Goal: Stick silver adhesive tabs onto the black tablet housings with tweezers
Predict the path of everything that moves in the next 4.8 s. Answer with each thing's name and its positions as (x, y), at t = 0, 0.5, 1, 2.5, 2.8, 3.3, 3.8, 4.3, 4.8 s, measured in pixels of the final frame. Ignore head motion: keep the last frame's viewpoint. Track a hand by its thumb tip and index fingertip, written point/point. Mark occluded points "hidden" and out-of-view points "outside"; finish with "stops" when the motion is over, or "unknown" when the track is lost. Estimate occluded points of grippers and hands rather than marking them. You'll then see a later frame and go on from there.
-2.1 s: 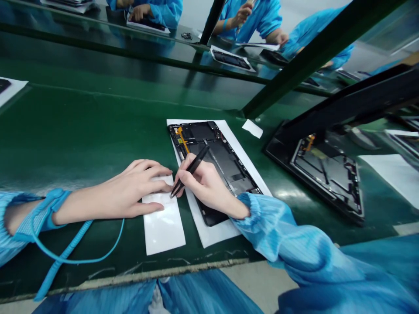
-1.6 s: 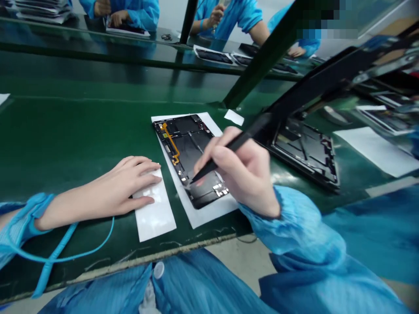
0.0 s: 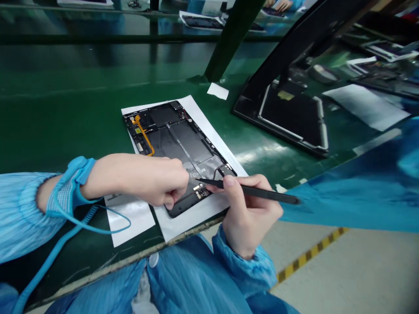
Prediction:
black tweezers: (249, 190) (250, 191) (253, 192) (227, 215) (223, 211) (221, 209) (221, 210) (221, 211) (215, 209)
small silver adhesive tab: (194, 178) (196, 178) (198, 179) (170, 206) stops
left hand: (165, 198)/(166, 208) (166, 200)/(170, 215) (171, 223)/(173, 225) (151, 208)/(163, 207) (151, 216)/(167, 214) (154, 216)/(168, 216) (157, 221)/(170, 215) (155, 215)/(172, 212) (157, 215)/(173, 213)
right hand: (224, 173)/(228, 182) (227, 175)/(232, 182) (230, 174)/(235, 184) (199, 198)/(203, 208) (199, 198)/(202, 208) (196, 195)/(200, 205) (197, 196)/(201, 208) (197, 198)/(199, 209) (188, 198)/(192, 207)

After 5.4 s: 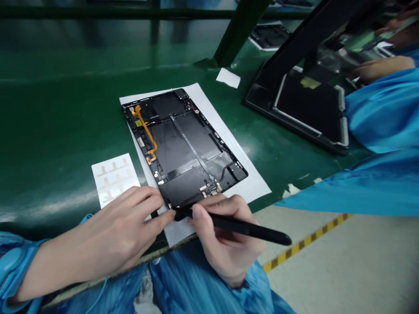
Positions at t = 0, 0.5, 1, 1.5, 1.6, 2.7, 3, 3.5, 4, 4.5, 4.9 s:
black tweezers: (232, 225) (232, 226) (232, 223) (231, 216) (229, 215) (233, 226) (228, 222) (226, 201) (219, 200) (227, 193) (216, 197)
left hand: (159, 223)/(175, 218) (160, 223)/(174, 220) (159, 223)/(175, 219) (155, 211)/(173, 205) (154, 211)/(172, 206) (153, 209)/(171, 207) (154, 209)/(170, 207) (155, 219)/(171, 218) (156, 223)/(171, 219) (160, 224)/(173, 218) (157, 225)/(170, 221)
right hand: (194, 204)/(201, 219) (192, 203)/(199, 218) (194, 201)/(201, 215) (199, 200)/(205, 216) (199, 198)/(206, 215) (196, 209)/(205, 223) (191, 210)/(201, 222) (201, 205)/(201, 206) (192, 205)/(194, 206) (204, 195)/(203, 199) (190, 202)/(192, 204)

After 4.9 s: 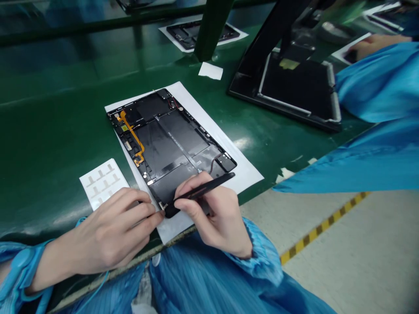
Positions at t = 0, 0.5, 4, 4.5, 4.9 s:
black tweezers: (200, 190) (218, 183) hidden hidden hidden
black tablet housing on white paper: (202, 34) (202, 34) (202, 34) outside (122, 15)
left hand: (149, 224)/(163, 219) (150, 218)/(168, 208) unknown
right hand: (175, 197)/(178, 199) (193, 184)/(194, 187) (117, 69)/(120, 59) (112, 67)/(115, 57) (104, 65)/(107, 56)

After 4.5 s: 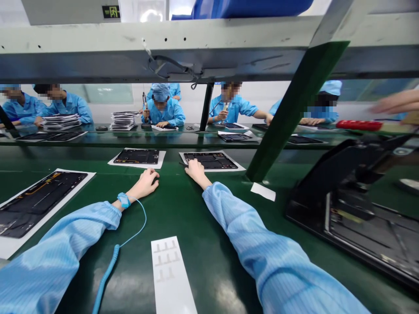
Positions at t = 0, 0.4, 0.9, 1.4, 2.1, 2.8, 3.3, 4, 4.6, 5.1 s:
black tweezers: hidden hidden hidden (326, 298) outside (187, 239) stops
black tablet housing on white paper: (211, 160) (207, 160) (192, 164) (239, 238) (235, 255) stops
white backing sheet of silver tabs: (172, 277) (172, 277) (172, 277) (172, 277) (172, 277) (179, 295) (181, 301) stops
right hand: (185, 168)/(188, 164) (180, 165)/(184, 161) (191, 169)/(194, 168) (305, 293)/(299, 294) outside (173, 242)/(181, 249) (177, 243)/(184, 251) (180, 245)/(183, 251) stops

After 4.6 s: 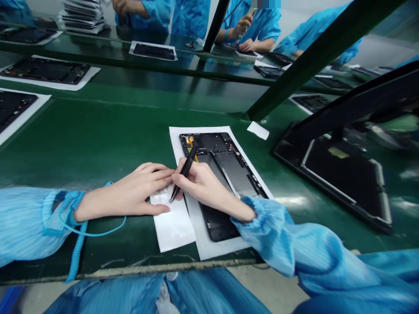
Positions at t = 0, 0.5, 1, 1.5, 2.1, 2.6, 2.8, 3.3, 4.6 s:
black tweezers: (184, 173) (185, 172) (183, 172) (210, 168) (285, 262) (287, 267) (287, 269) (287, 269) (274, 250)
white backing sheet of silver tabs: (172, 216) (172, 217) (171, 217) (171, 215) (165, 201) stops
small silver adhesive tab: (168, 203) (168, 203) (167, 201) (183, 207) (217, 230) stops
left hand: (168, 207)/(177, 184) (168, 206)/(179, 182) (167, 206)/(172, 189) (166, 205)/(177, 182) (200, 236)/(207, 237) (202, 238)/(209, 238) (203, 238)/(209, 238) (201, 241)/(211, 240) (204, 240)/(215, 239)
right hand: (173, 176)/(178, 181) (173, 178)/(180, 180) (165, 173)/(178, 177) (190, 173)/(202, 180) (249, 232)/(267, 247) (245, 234)/(270, 252) (247, 236)/(272, 254) (248, 236)/(272, 254) (235, 229)/(252, 239)

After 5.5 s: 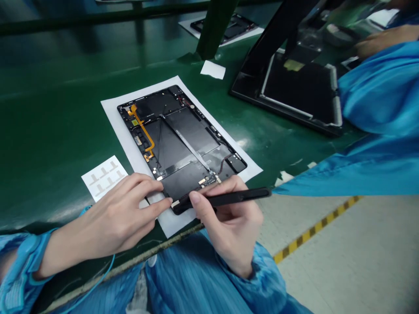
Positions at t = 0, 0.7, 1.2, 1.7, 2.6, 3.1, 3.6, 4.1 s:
black tweezers: (224, 199) (228, 212) (228, 191) (216, 188) (231, 179) (223, 183) (247, 180) (241, 181)
black tablet housing on white paper: (180, 145) (180, 145) (180, 145) (180, 145) (180, 145) (185, 145) (153, 104) (47, 55)
left hand: (152, 208)/(171, 201) (152, 207)/(170, 200) (153, 209)/(171, 204) (154, 213)/(172, 208) (156, 208)/(177, 200) (136, 93)/(132, 93) (87, 36)/(90, 41) outside
right hand: (192, 191)/(202, 199) (190, 199)/(204, 209) (195, 197)/(199, 195) (187, 194)/(191, 195) (202, 181)/(205, 183) (209, 177)/(201, 191) (231, 173)/(217, 188) (226, 169)/(214, 188)

